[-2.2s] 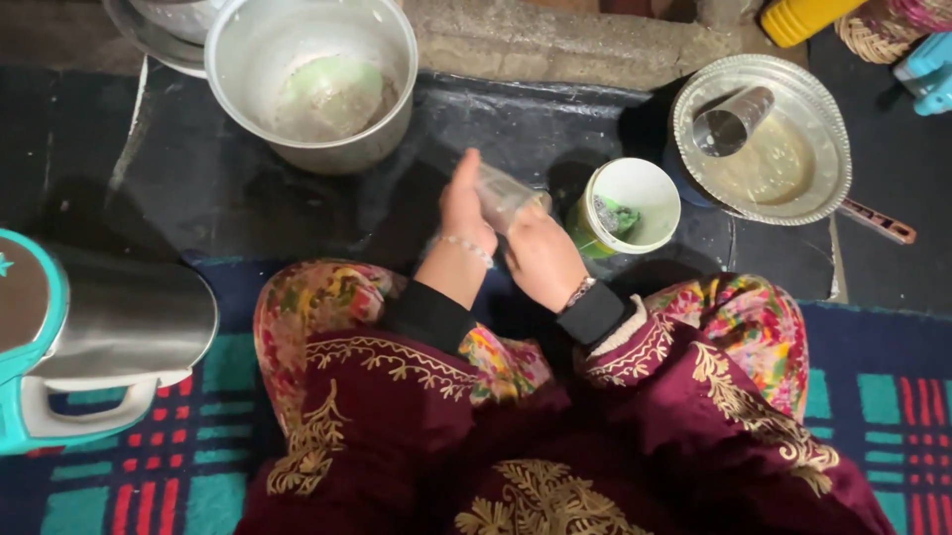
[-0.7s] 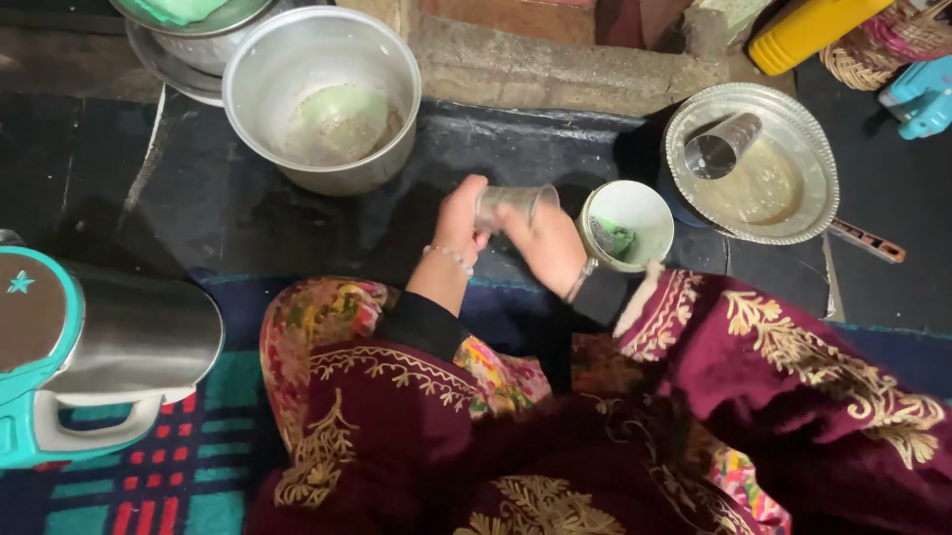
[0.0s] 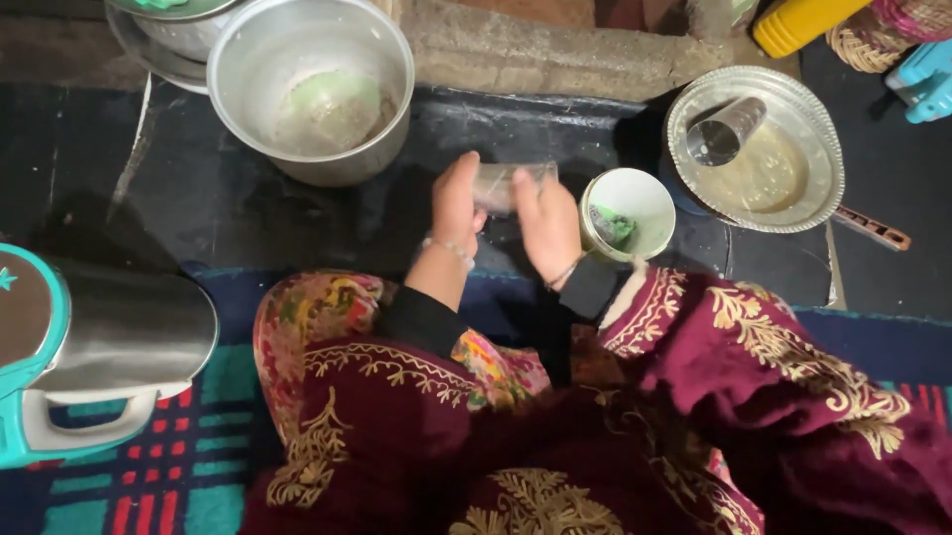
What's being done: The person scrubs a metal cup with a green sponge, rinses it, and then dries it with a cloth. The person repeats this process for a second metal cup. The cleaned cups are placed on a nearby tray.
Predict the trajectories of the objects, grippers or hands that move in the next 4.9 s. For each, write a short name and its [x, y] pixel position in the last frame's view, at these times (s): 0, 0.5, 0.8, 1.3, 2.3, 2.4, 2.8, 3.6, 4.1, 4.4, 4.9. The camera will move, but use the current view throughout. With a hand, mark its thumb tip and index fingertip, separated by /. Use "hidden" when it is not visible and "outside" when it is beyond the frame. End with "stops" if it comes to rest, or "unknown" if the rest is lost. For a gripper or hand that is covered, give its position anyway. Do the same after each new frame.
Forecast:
steel tumbler cup: [512, 186] [516, 179] [518, 181] [546, 188] [544, 202] [550, 206] [536, 193] [512, 179] [514, 162] stops
folded beige cloth: hidden hidden hidden hidden hidden hidden [625, 108] [526, 165] [511, 208] [533, 155] [516, 194]
left hand: [477, 155]/[481, 173] [484, 156]/[489, 166] [480, 166]/[491, 195] [546, 218]/[529, 165] [578, 231]/[551, 179] [582, 227]/[568, 187] [533, 176]/[554, 170] [494, 132]/[540, 148] [489, 135]/[524, 136] [487, 132]/[501, 118] [502, 148]/[507, 129]
right hand: [521, 170]/[521, 194] [545, 144]/[539, 180] [524, 180]/[540, 201] [555, 140]/[561, 163] [544, 145]/[563, 187] [558, 134]/[582, 183] [634, 137]/[641, 103] [514, 224]/[509, 202] [509, 246]/[495, 207] [523, 203]/[518, 154] [514, 239]/[504, 201]

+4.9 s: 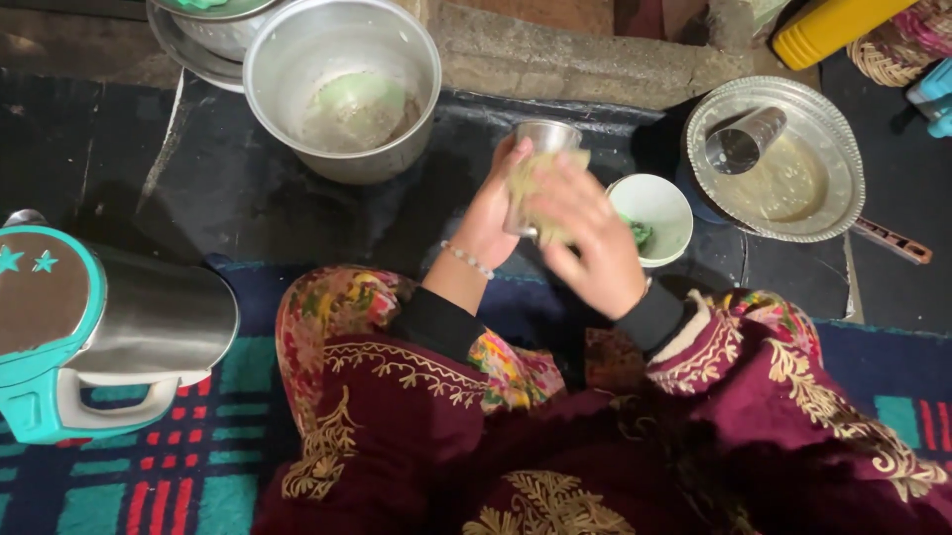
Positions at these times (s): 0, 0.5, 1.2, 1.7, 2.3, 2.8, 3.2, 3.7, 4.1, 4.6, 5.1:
steel tumbler cup: [537, 166] [553, 179] [549, 198] [547, 190] [556, 178] [545, 167] [544, 174] [550, 169] [527, 169] stops
folded beige cloth: [541, 190] [535, 237] [579, 167] [571, 182] [533, 239] [536, 212] [538, 226] [539, 223] [530, 221] [546, 199] [549, 212]
left hand: [527, 146]/[532, 128] [533, 151]/[539, 142] [544, 148]/[547, 131] [535, 149]/[543, 128] [540, 148]/[544, 125] [535, 148]/[529, 128] [519, 146]/[527, 136] [535, 140]/[534, 127] [533, 138]/[523, 118] [531, 143]/[510, 117] [537, 159]/[508, 121]
right hand: [537, 234]/[529, 196] [535, 275]/[520, 247] [580, 211]/[562, 182] [570, 225]/[551, 196] [538, 275]/[518, 246] [544, 248]/[522, 220] [543, 258]/[520, 232] [546, 259]/[525, 227] [526, 257]/[512, 218] [532, 233]/[553, 168] [513, 236]/[564, 154]

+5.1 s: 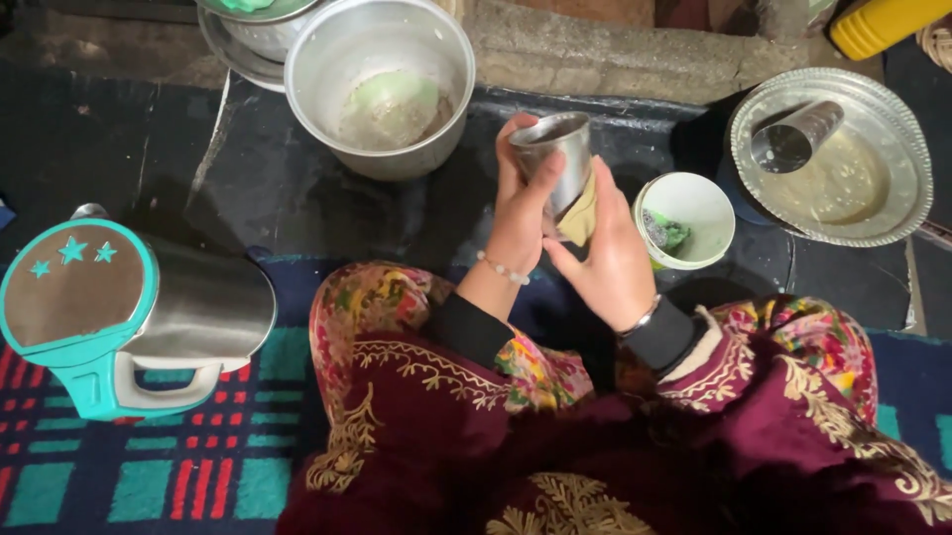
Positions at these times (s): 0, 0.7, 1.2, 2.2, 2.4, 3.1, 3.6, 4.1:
steel tumbler cup: [558, 166] [577, 189] [576, 190] [572, 188] [581, 199] [577, 190] [572, 188] [540, 169]
folded beige cloth: [579, 211] [618, 209] [620, 215] [608, 205] [622, 220] [613, 218] [609, 216] [568, 199]
left hand: [568, 157]/[539, 118] [599, 179]/[581, 106] [601, 178]/[589, 121] [590, 169]/[575, 118] [594, 177]/[588, 112] [592, 174]/[588, 120] [584, 164]/[582, 129] [515, 137]/[547, 132]
right hand: [542, 235]/[596, 152] [567, 240]/[573, 172] [566, 244]/[576, 177] [559, 239]/[586, 171] [562, 242]/[575, 183] [575, 245]/[600, 185] [570, 243]/[593, 186] [544, 234]/[558, 169]

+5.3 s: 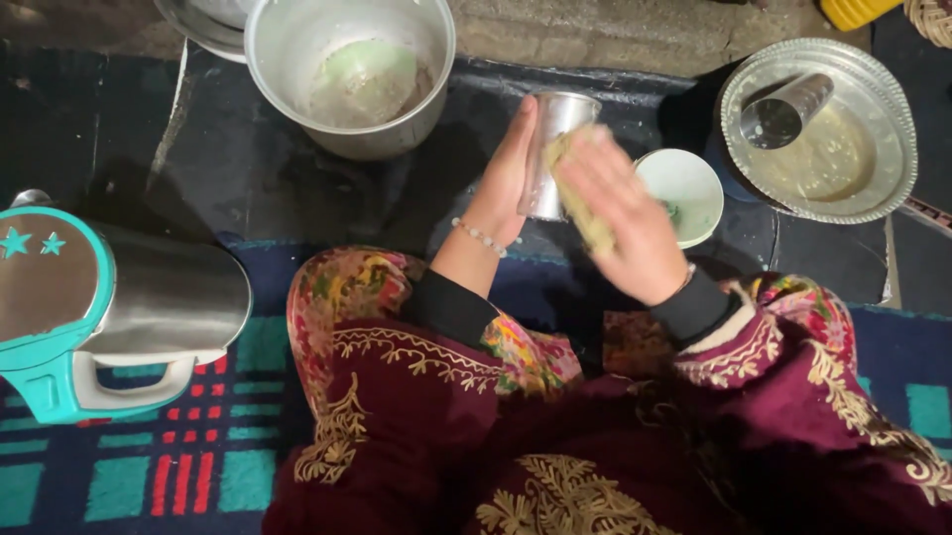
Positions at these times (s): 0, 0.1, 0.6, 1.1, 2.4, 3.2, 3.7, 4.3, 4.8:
folded beige cloth: [577, 190] [552, 211] [571, 201] [580, 173] [592, 173] [589, 165] [584, 163] [555, 213] [561, 204]
left hand: [528, 102]/[577, 103] [524, 101]/[570, 103] [542, 101]/[559, 97] [555, 106]/[575, 104] [547, 116]/[561, 106] [543, 106]/[557, 95] [547, 109]/[576, 116] [533, 101]/[567, 115] [543, 96]/[587, 108]
right hand: [594, 220]/[558, 165] [561, 232]/[536, 191] [570, 229]/[548, 176] [573, 203]/[556, 154] [581, 202]/[569, 152] [581, 198]/[562, 148] [574, 194]/[558, 143] [556, 231]/[531, 192] [562, 228]/[535, 189]

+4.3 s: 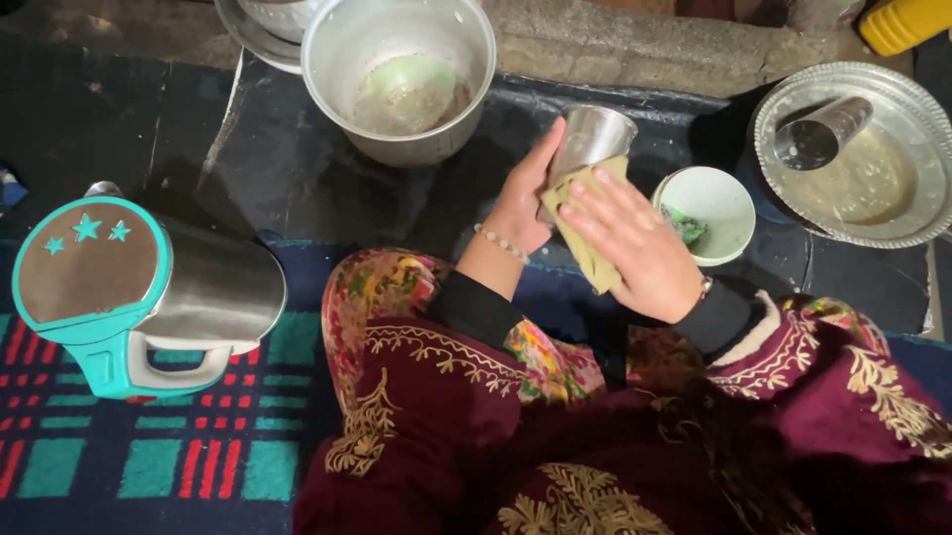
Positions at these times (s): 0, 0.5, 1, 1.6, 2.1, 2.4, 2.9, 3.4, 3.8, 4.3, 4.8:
steel tumbler cup: [591, 155] [592, 151] [608, 163] [610, 191] [609, 176] [607, 174] [608, 184] [593, 187] [595, 198] [590, 200] [597, 174]
folded beige cloth: [586, 223] [592, 215] [608, 213] [655, 179] [631, 213] [648, 190] [657, 176] [653, 193] [646, 196] [630, 216] [596, 227]
left hand: [570, 116]/[601, 130] [579, 112]/[622, 124] [598, 125]/[620, 134] [616, 139]/[622, 126] [604, 139]/[610, 130] [599, 129]/[614, 117] [613, 131]/[625, 123] [601, 137]/[618, 125] [598, 137]/[629, 123] [606, 137]/[623, 124] [594, 130]/[609, 116]
right hand: [585, 241]/[563, 202] [592, 239]/[568, 199] [610, 240]/[583, 198] [641, 213]/[628, 162] [633, 238]/[608, 194] [632, 220]/[625, 172] [633, 211]/[634, 157] [640, 219]/[634, 167] [636, 224]/[623, 175] [620, 244]/[604, 195] [606, 245]/[576, 202]

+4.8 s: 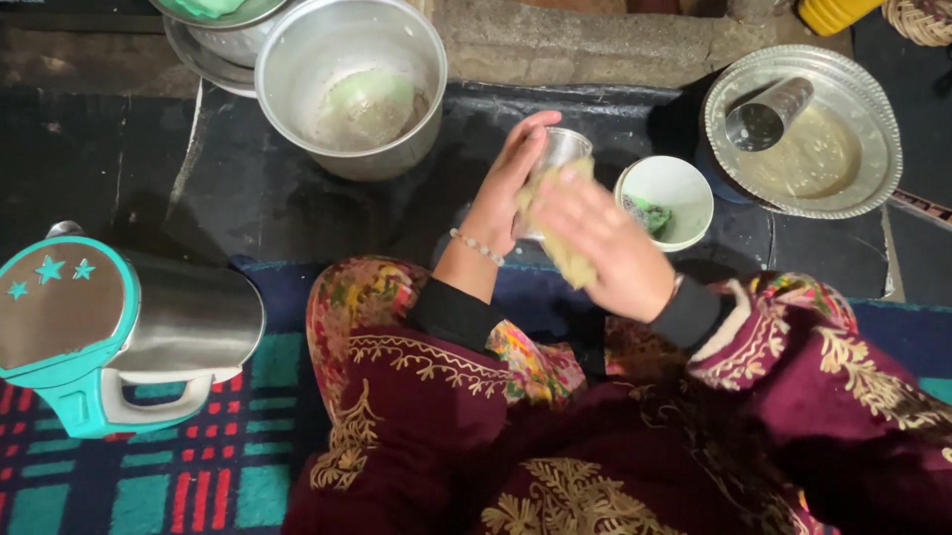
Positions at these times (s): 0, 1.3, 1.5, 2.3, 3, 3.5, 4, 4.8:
steel tumbler cup: [553, 171] [587, 143] [579, 136] [594, 172] [607, 165] [617, 165] [617, 169] [611, 163]
folded beige cloth: [556, 223] [648, 131] [623, 146] [616, 222] [625, 220] [640, 231] [643, 235] [629, 229]
left hand: [546, 130]/[560, 114] [577, 111]/[560, 144] [573, 111]/[559, 137] [587, 153]/[569, 168] [607, 149]/[587, 160] [624, 138]/[602, 150] [609, 144]/[589, 157] [604, 139]/[580, 157]
right hand: [568, 239]/[534, 201] [699, 97]/[640, 101] [649, 111]/[595, 97] [594, 190]/[590, 181] [591, 204]/[608, 169] [616, 202]/[600, 190] [593, 207]/[600, 179] [610, 201]/[606, 182]

